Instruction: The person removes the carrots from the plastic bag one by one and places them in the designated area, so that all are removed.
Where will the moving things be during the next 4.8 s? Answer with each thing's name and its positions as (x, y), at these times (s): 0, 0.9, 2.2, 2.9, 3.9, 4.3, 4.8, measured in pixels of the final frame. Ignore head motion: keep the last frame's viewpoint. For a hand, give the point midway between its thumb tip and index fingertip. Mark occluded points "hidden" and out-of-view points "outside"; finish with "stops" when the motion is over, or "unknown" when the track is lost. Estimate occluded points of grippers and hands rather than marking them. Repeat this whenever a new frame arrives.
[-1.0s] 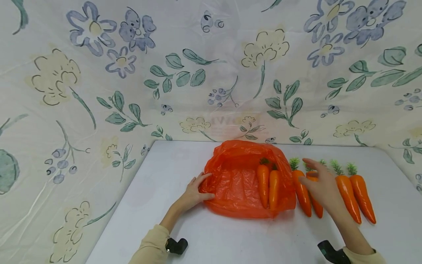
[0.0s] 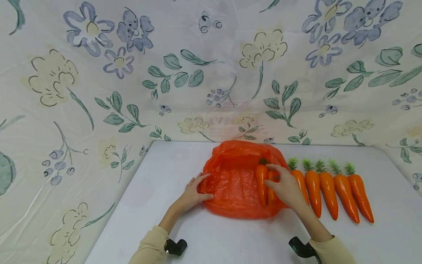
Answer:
orange toy carrot: (262, 183) (261, 182) (251, 181) (250, 178) (250, 176) (248, 179) (245, 184)
right hand: (255, 172) (248, 171) (240, 177) (240, 173) (240, 169) (237, 173) (234, 180)

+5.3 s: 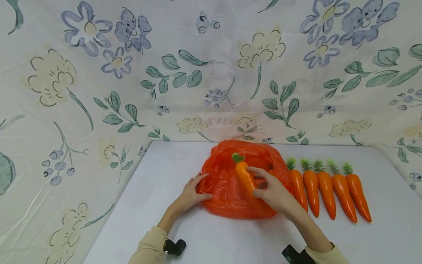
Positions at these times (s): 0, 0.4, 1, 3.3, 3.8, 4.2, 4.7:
orange toy carrot: (247, 182) (261, 178) (279, 174) hidden (371, 196) stops
right hand: (239, 179) (251, 175) (270, 171) unknown

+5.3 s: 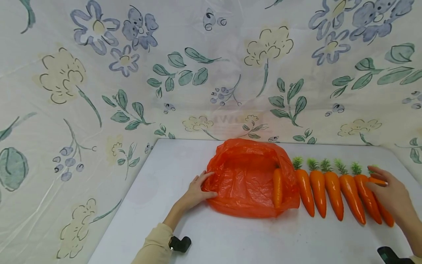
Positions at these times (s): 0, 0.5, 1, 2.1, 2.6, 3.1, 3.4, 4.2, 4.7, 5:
orange toy carrot: (278, 187) (278, 187) (278, 187) (278, 187) (278, 187) (276, 186) (276, 185) (268, 185) (259, 191) (252, 192)
right hand: (357, 174) (334, 168) (309, 161) (264, 171) (267, 176) (263, 179) (262, 179) (254, 181) (245, 187) (240, 188)

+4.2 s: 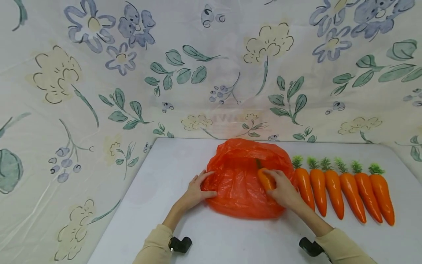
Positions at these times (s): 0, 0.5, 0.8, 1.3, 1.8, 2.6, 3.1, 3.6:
orange toy carrot: (268, 184) (259, 190) (252, 191) (252, 177) (258, 163) (313, 153) (353, 164) (382, 178)
right hand: (254, 180) (245, 186) (240, 188) (240, 174) (246, 161) (300, 146) (339, 157) (370, 167)

